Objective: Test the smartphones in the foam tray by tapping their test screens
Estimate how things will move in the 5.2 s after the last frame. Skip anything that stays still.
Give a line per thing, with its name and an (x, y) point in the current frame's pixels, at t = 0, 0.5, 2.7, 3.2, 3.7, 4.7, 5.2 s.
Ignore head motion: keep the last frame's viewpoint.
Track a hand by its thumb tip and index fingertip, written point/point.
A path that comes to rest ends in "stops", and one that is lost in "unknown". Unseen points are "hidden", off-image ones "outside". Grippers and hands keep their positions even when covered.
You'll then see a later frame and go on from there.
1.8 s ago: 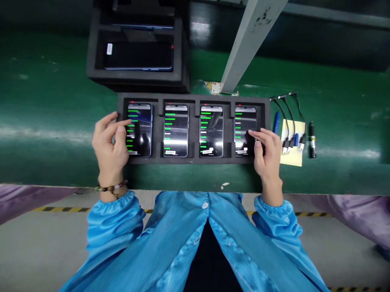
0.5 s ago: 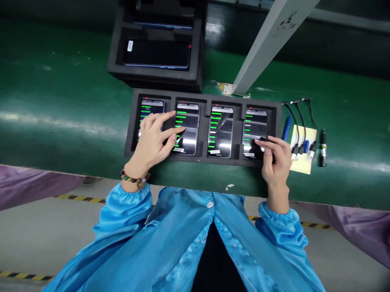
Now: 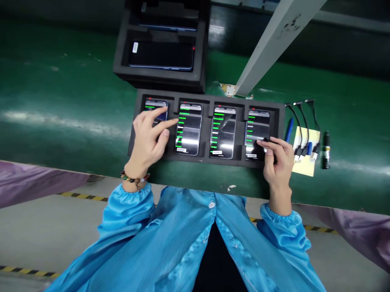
black foam tray with four smartphones: (207, 130) (207, 130) (332, 156) (345, 147) (382, 123) stops
black foam tray with four smartphones: (165, 23) (165, 23) (165, 23) (165, 23) outside (202, 149) (200, 149)
left hand: (171, 130)/(178, 123) (132, 129)/(136, 119) (232, 100)/(252, 121) (122, 74)/(148, 83) (132, 62)/(121, 57) (130, 156)/(125, 152) (165, 141)/(155, 124)
right hand: (270, 151)/(261, 143) (232, 157)/(222, 150) outside/(371, 210) unknown

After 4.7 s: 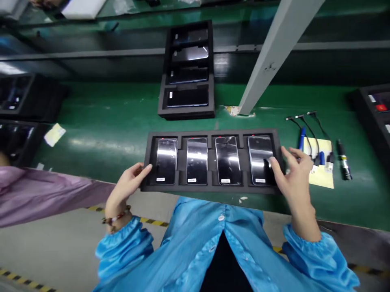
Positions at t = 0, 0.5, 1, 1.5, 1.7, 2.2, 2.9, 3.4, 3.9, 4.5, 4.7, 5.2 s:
black foam tray with four smartphones: (211, 161) (210, 160) (210, 160) (210, 160) (210, 160) (210, 160) (210, 160) (211, 160) (212, 157) (204, 156) (205, 156) (212, 153)
blue pen: (302, 140) (302, 140) (302, 140) (302, 140) (302, 140) (301, 135) (295, 194) (252, 193) (204, 193) (199, 192) (200, 193) (242, 187)
left hand: (154, 168)/(149, 165) (181, 155)/(173, 142) (180, 155)/(173, 141) (208, 157)/(203, 142) (207, 155)/(205, 141) (200, 152)/(195, 139) (243, 196)/(245, 195) (153, 158)/(150, 151) (172, 160)/(170, 152) stops
right hand: (270, 160)/(278, 148) (245, 172)/(253, 157) (250, 167)/(258, 158) (222, 171)/(229, 159) (216, 173)/(225, 164) (300, 137)/(306, 132) (272, 174)/(280, 179) (233, 173)/(243, 179) (193, 181)/(203, 194) (193, 181)/(201, 192) (193, 181)/(201, 192) (231, 171)/(243, 186)

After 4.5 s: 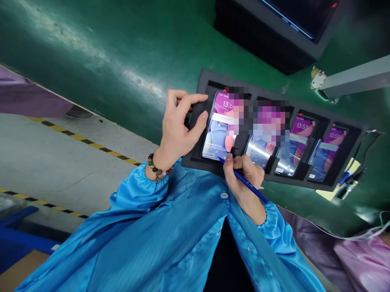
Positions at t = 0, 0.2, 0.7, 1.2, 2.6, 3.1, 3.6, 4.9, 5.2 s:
black foam tray with four smartphones: (277, 136) (277, 137) (284, 136) (283, 138) (274, 137) hidden hidden (291, 138) (289, 138)
blue pen: (245, 181) (245, 181) (294, 191) (289, 189) (352, 209) (335, 203) (338, 203) (265, 178) (304, 189)
left hand: (209, 114)/(205, 98) (209, 114)/(205, 98) (210, 113)/(204, 96) (202, 114)/(202, 96) (206, 112)/(214, 86) unknown
right hand: (227, 157)/(237, 176) (227, 157)/(236, 176) (280, 164)/(284, 185) (271, 164)/(278, 183) (340, 181)/(335, 198) (326, 179)/(326, 197) (331, 180)/(328, 198) (253, 157)/(261, 177) (294, 166)/(297, 186)

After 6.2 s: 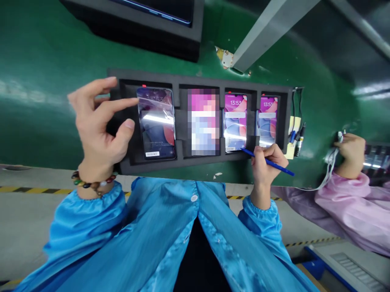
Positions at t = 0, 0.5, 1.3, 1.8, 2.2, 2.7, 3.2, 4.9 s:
black foam tray with four smartphones: (219, 122) (219, 122) (213, 118) (214, 118) (205, 117) (201, 118) stops
blue pen: (268, 162) (266, 162) (299, 160) (299, 160) (307, 135) (292, 133) (284, 122) (284, 122)
left hand: (137, 128)/(136, 99) (140, 128)/(137, 101) (124, 95)/(104, 63) (127, 96)/(106, 63) (113, 88)/(85, 53) (109, 85)/(84, 52) (114, 82)/(93, 45) (160, 108)/(147, 83)
right hand: (257, 146)/(264, 162) (254, 147)/(262, 162) (284, 143)/(287, 159) (286, 143)/(289, 159) (298, 128)/(298, 126) (289, 131)/(286, 119) (306, 144)/(301, 143) unknown

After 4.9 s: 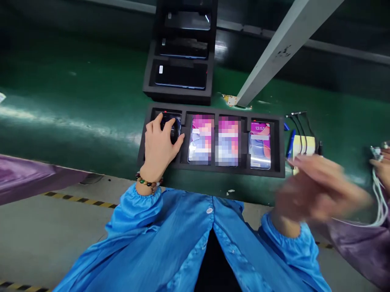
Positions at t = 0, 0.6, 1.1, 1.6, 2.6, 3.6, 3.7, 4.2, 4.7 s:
left hand: (185, 136)/(179, 122) (171, 132)/(172, 121) (181, 133)/(173, 115) (180, 132)/(175, 113) (159, 138)/(165, 137) (185, 152)/(188, 137) (185, 153)/(190, 145) (180, 148)/(183, 142) (158, 137)/(159, 132)

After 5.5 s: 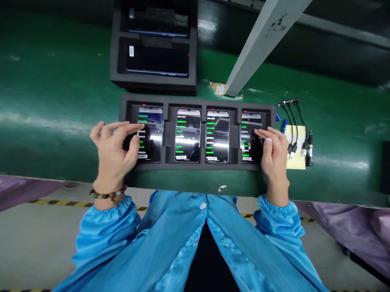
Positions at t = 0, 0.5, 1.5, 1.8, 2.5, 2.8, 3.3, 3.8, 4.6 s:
left hand: (139, 137)/(143, 128) (186, 139)/(193, 129) (162, 130)/(172, 119) (127, 142)/(139, 134) (121, 145)/(133, 136) (138, 124)/(140, 111) (140, 125)/(141, 110) (136, 161)/(141, 151) (144, 168)/(150, 162)
right hand: (268, 140)/(257, 131) (270, 150)/(258, 140) (249, 157)/(239, 148) (222, 158)/(212, 148) (252, 143)/(242, 132) (219, 128)/(213, 118) (179, 130)/(172, 121) (184, 165)/(170, 156) (196, 165)/(182, 161)

